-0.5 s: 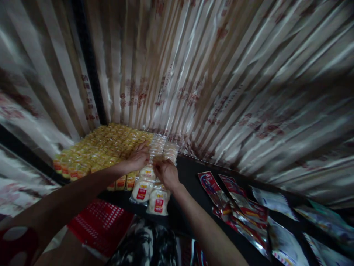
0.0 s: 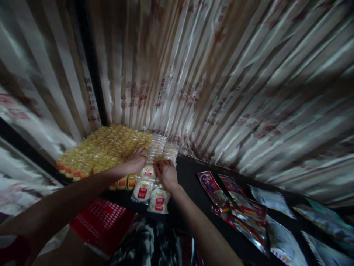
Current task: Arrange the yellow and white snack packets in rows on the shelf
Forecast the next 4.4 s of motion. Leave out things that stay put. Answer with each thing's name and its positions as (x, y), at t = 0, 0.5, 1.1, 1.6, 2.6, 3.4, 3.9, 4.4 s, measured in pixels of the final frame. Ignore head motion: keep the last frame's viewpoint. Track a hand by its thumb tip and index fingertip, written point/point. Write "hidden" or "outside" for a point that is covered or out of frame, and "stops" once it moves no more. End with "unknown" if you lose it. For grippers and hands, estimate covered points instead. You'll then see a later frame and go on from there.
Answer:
left hand: (146, 164)/(145, 166) (145, 163)/(145, 166) (144, 185)/(147, 184) (137, 211)/(145, 199) (136, 211)/(144, 197) (166, 150)/(170, 150) (167, 148)/(171, 145) (170, 145)/(170, 146)
right hand: (156, 166)/(155, 165) (150, 176)/(148, 175) (153, 171)/(151, 167) (151, 175)/(148, 173) (147, 179)/(149, 174) (183, 148)/(180, 149) (173, 142)/(173, 143) (176, 145)/(177, 145)

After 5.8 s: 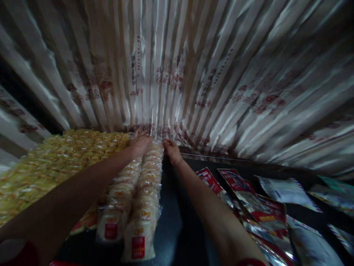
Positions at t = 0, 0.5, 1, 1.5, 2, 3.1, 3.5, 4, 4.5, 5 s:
left hand: (149, 143)/(151, 146) (149, 142)/(150, 144) (146, 142)/(150, 144) (149, 140)/(151, 141) (147, 145)/(149, 148) (148, 150)/(148, 153) (148, 150)/(147, 153) (150, 156)/(150, 154) (150, 156)/(150, 152) (149, 161)/(147, 162)
right hand: (165, 141)/(163, 141) (160, 143)/(160, 145) (162, 144)/(163, 146) (162, 146)/(162, 149) (159, 155)/(161, 155) (157, 159)/(160, 160) (160, 158)/(160, 160) (163, 159)/(164, 158) (160, 165)/(160, 167) (161, 163)/(163, 164)

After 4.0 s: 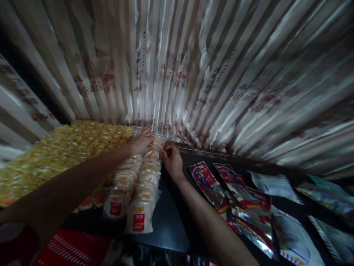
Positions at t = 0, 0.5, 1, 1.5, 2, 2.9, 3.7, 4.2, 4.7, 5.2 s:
left hand: (152, 148)/(151, 146) (151, 148)/(152, 145) (150, 152)/(148, 152) (151, 152)/(149, 152) (151, 157)/(150, 157) (150, 164)/(149, 160) (146, 169)/(148, 162) (145, 168)/(147, 164) (147, 174)/(150, 165) (148, 178)/(151, 166)
right hand: (163, 151)/(164, 151) (160, 156)/(161, 158) (161, 154)/(163, 155) (160, 160)/(162, 164) (161, 159)/(163, 162) (158, 164)/(161, 165) (157, 170)/(158, 171) (156, 180)/(157, 183) (156, 183)/(159, 187) (155, 185)/(155, 189)

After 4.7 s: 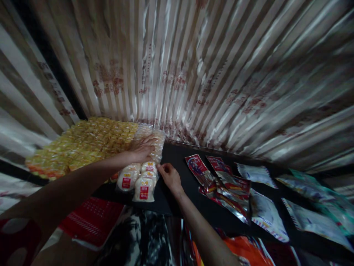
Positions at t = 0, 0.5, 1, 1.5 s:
right hand: (158, 165)/(160, 170) (157, 166)/(157, 170) (150, 184)/(153, 187) (152, 181)/(156, 185)

